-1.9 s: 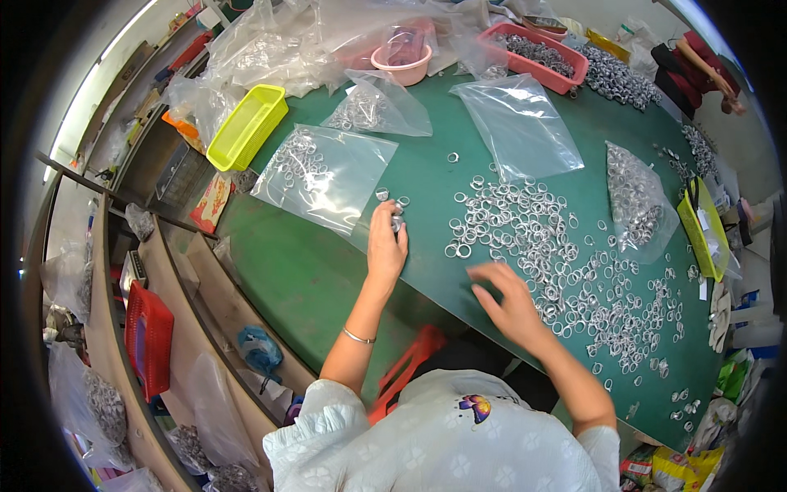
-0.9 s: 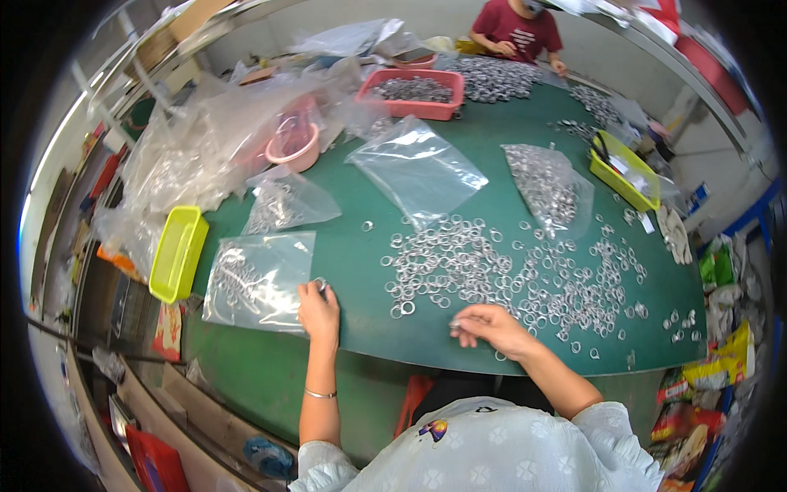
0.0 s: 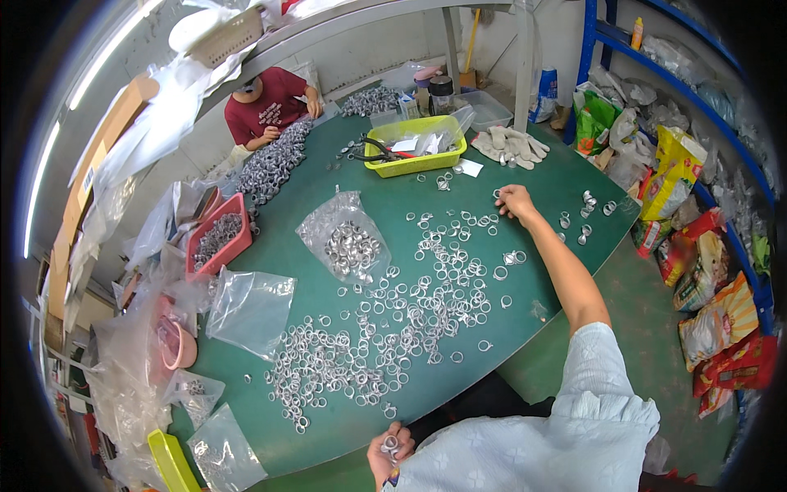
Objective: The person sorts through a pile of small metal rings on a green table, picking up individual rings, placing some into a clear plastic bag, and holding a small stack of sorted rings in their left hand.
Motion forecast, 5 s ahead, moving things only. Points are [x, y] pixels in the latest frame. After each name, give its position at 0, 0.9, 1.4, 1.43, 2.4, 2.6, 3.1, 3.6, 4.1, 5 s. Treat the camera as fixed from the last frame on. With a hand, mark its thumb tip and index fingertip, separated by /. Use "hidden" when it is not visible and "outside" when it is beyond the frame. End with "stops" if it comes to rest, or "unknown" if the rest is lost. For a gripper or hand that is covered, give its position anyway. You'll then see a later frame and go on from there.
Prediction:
small bunch of silver rings: [390, 446] [378, 440] [380, 451] [380, 445] [380, 432] [379, 428] stops
pile of loose silver rings: [381, 326] [381, 326] [381, 326] [381, 326] [381, 326] [381, 326] [392, 340] stops
silver ring: [498, 194] [438, 188] hidden hidden hidden hidden hidden hidden hidden hidden
left hand: [381, 431]/[389, 440] [360, 426]/[367, 429] [364, 439]/[365, 439] [363, 438]/[365, 438] [375, 421]/[379, 422] [376, 416]/[383, 419] [378, 409]/[381, 412] stops
right hand: [498, 193]/[496, 195] [443, 192]/[444, 183] [420, 192]/[420, 185] [421, 190]/[422, 184] [436, 236]/[437, 229] [464, 276]/[462, 270] [452, 325]/[440, 319] [440, 263]/[432, 259] [469, 241]/[458, 242] [454, 300]/[453, 295]

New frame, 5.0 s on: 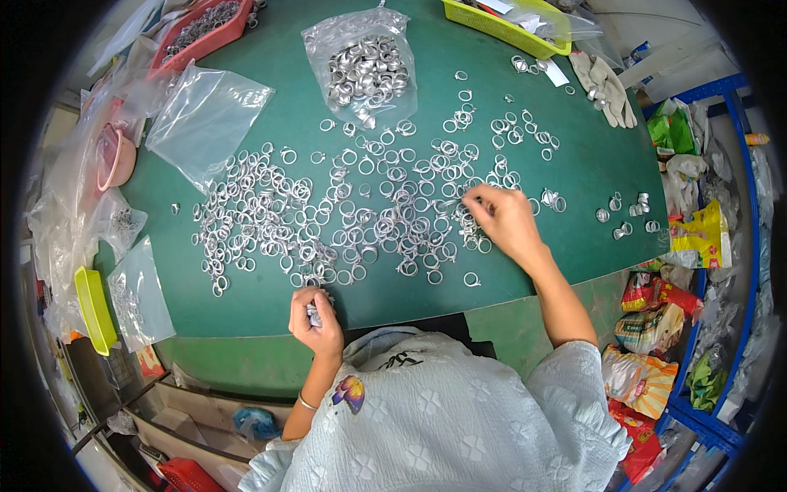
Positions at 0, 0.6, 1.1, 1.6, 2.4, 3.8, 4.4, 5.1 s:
small bunch of silver rings: [315, 315] [316, 317] [316, 316] [319, 316] [320, 317] [314, 305] [300, 291] [298, 286]
left hand: [318, 293]/[321, 296] [316, 293]/[321, 295] [320, 295]/[323, 296] [319, 294]/[324, 296] [324, 295]/[325, 295] [322, 284]/[329, 275] [307, 276]/[304, 265] [304, 265]/[306, 249]
right hand: [467, 204]/[469, 198] [458, 225]/[458, 216] [432, 239]/[429, 222] [457, 206]/[454, 186] [459, 202]/[455, 192] [467, 229]/[466, 218] [442, 246]/[425, 225] [475, 225]/[474, 213]

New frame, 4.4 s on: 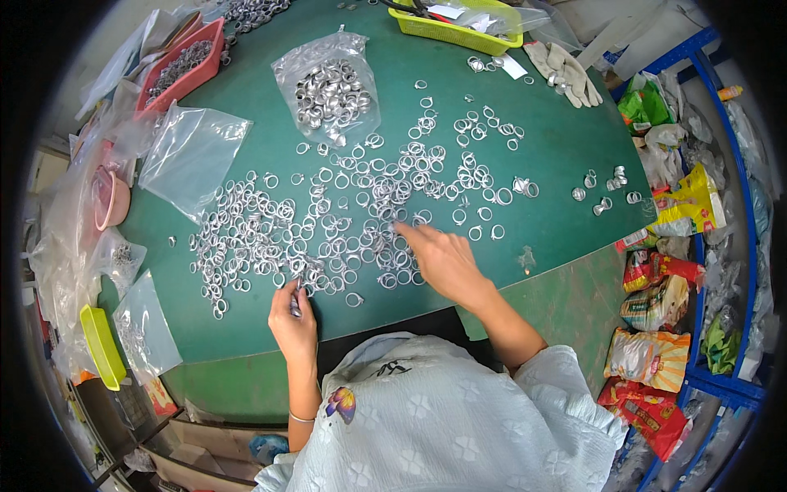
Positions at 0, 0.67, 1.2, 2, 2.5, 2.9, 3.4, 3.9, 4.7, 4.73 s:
small bunch of silver rings: [295, 306] [292, 300] [283, 322] [281, 323] [284, 326] [286, 324] [289, 326] [292, 324] stops
pile of loose silver rings: [344, 224] [344, 218] [344, 218] [344, 218] [333, 224] [336, 218] [317, 222] [307, 227] stops
left hand: [300, 291]/[296, 281] [295, 280]/[296, 265] [284, 301]/[285, 292] [281, 304]/[283, 295] [281, 307]/[283, 298] [284, 305]/[285, 296] [287, 305]/[287, 295] [291, 304]/[290, 296] stops
right hand: [423, 246]/[404, 229] [451, 222]/[448, 211] [422, 208]/[421, 202] [431, 171]/[439, 157] [405, 195]/[395, 174] [406, 203]/[396, 188] [371, 244]/[355, 224] [365, 214]/[377, 222] [337, 219]/[334, 206] [332, 224]/[328, 211]

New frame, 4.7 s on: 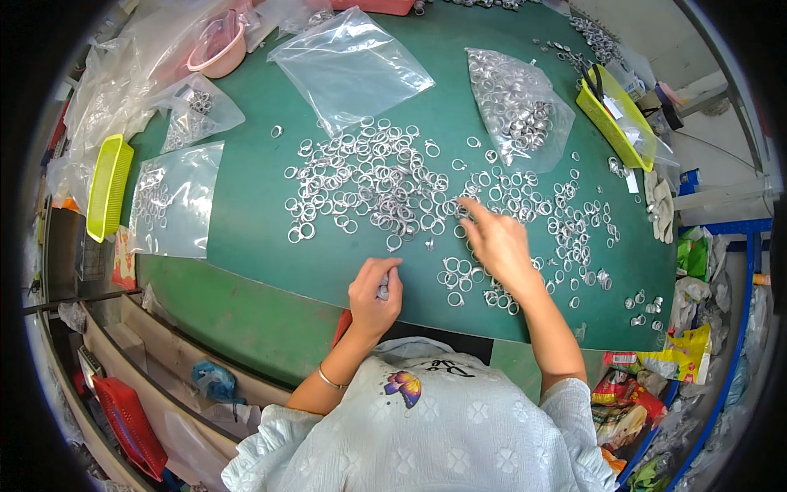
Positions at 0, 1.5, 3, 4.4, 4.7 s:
pile of loose silver rings: [449, 209] [463, 217] [437, 196] [422, 203] [424, 201]
right hand: [467, 223]/[468, 210] [565, 234]/[570, 234] [454, 213]/[421, 202] [470, 233]/[442, 216] [477, 235]/[470, 244]

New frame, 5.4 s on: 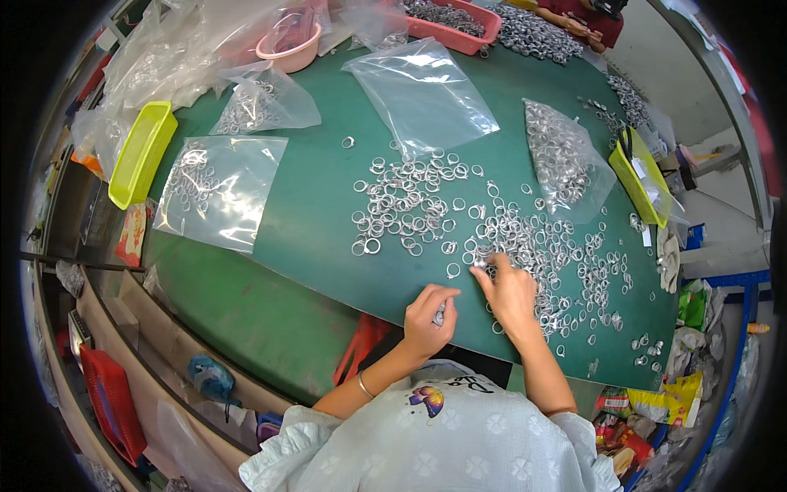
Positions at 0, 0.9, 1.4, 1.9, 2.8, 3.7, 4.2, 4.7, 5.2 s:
small bunch of silver rings: [439, 315] [442, 302] [440, 314] [430, 309] [310, 254] [311, 256] [311, 256] [313, 255] [325, 248]
silver metal ring: hidden [498, 281] [486, 275] [461, 280] [301, 93] [314, 106] [309, 101] hidden hidden
left hand: [449, 299]/[455, 291] [442, 266]/[471, 264] [456, 283]/[469, 277] [451, 285]/[459, 273] [317, 238]/[313, 227] [319, 238]/[314, 228] [318, 240]/[314, 229] [322, 240]/[314, 229] [340, 234]/[328, 221]
right hand: [478, 268]/[493, 265] [482, 288]/[482, 274] [491, 279]/[483, 288] [473, 278]/[462, 287] [294, 95]/[295, 93] [314, 130]/[310, 127] [308, 142]/[312, 139] [308, 144]/[306, 136] [330, 228]/[330, 226]

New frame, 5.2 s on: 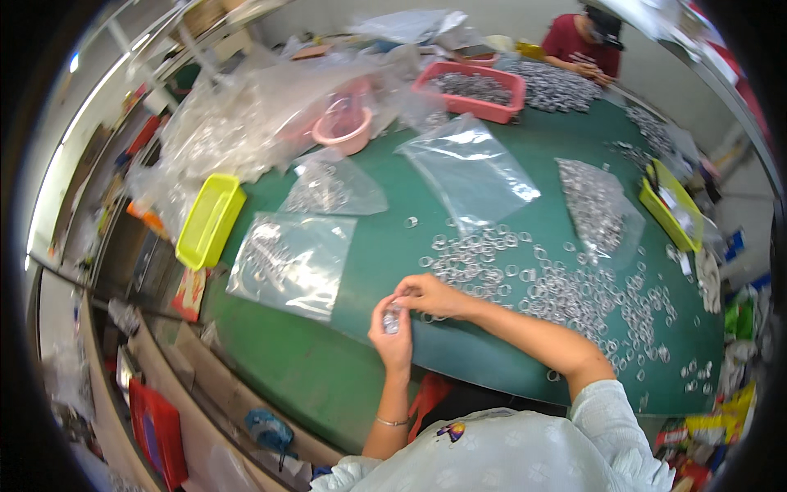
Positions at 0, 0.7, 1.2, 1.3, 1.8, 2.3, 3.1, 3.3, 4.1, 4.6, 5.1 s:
pile of loose silver rings: [551, 292] [551, 292] [554, 300] stops
right hand: [395, 303]/[394, 300] [620, 249]/[628, 239] [527, 315]/[542, 279] [521, 326]/[531, 295] [561, 281]/[577, 261] [519, 359]/[517, 329] [570, 333]/[586, 305] [549, 338]/[568, 313] [553, 354]/[576, 315] [605, 315]/[606, 311] [619, 317]/[618, 308]

